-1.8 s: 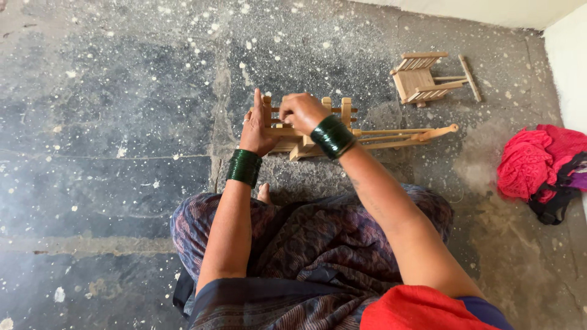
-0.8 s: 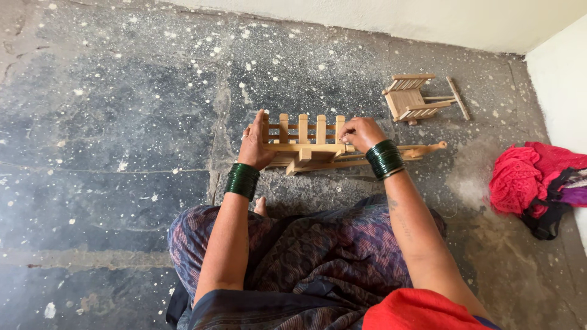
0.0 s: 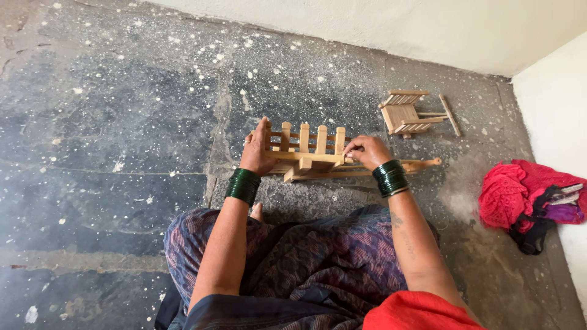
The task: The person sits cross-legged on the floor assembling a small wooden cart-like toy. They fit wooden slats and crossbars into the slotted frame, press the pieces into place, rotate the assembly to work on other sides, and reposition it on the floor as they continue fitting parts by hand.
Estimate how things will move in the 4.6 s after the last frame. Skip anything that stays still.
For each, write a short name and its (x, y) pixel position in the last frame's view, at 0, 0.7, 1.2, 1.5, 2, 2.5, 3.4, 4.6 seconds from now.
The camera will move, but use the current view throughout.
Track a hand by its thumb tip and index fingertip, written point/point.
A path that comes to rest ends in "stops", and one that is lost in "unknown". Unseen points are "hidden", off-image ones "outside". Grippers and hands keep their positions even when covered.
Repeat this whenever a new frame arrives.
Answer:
large wooden toy cart with slatted sides: (318, 159) (320, 159) (319, 160) (310, 159) (298, 156) (298, 157) (298, 154) (303, 151)
small piece of sandpaper: hidden hidden hidden (389, 163) (382, 175) (384, 165) hidden hidden
left hand: (274, 156)/(264, 116) (276, 158)/(263, 117) (275, 157)/(263, 117) (269, 153)/(255, 114) (258, 161)/(244, 113) (256, 162)/(243, 116) (256, 158)/(240, 114) (264, 156)/(246, 108)
right hand: (347, 154)/(345, 154) (347, 156)/(344, 158) (359, 160)/(358, 158) (391, 158)/(390, 157) (389, 160)/(385, 162) (394, 152)/(388, 152) (336, 181)/(340, 160) (325, 188)/(318, 175)

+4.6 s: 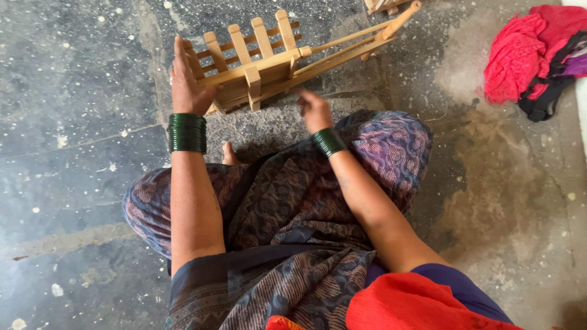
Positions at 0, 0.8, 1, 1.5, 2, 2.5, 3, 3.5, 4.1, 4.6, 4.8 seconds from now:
small piece of sandpaper: hidden (289, 92) hidden hidden hidden hidden (297, 71) (293, 69) (299, 61) (301, 57) (307, 69)
right hand: (304, 103)/(293, 89) (283, 94)/(285, 89) (287, 96)/(289, 93) (264, 94)/(264, 91) (267, 88)/(263, 88) (263, 90)/(261, 90) (300, 71)/(301, 65) (295, 69)/(299, 66) (304, 58)/(304, 51) (303, 56)/(303, 51) (309, 65)/(308, 60)

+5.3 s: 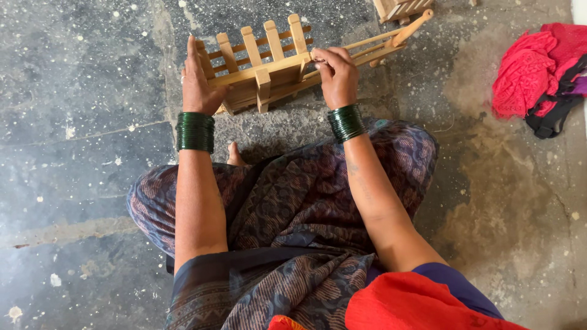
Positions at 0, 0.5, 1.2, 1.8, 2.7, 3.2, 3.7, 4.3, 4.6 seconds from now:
large wooden toy cart with slatted sides: (273, 68) (273, 67) (271, 70) (266, 71) (286, 57) (285, 64) (309, 86) (303, 75) (269, 72)
small piece of sandpaper: (317, 60) (309, 57) (313, 58) (354, 67) (378, 30) (368, 44) (388, 115) hidden hidden
left hand: (225, 85)/(187, 31) (225, 88)/(186, 35) (230, 87)/(184, 35) (223, 84)/(178, 31) (233, 80)/(205, 33) (251, 89)/(208, 44) (274, 112)/(246, 60) (273, 104)/(274, 99) (254, 102)/(257, 93)
right hand: (319, 62)/(316, 52) (314, 54)/(312, 52) (316, 61)/(317, 58) (354, 58)/(356, 53) (379, 37)/(381, 30) (366, 46)/(367, 36) (385, 116)/(388, 111) (382, 79)/(386, 68) (338, 56)/(342, 49)

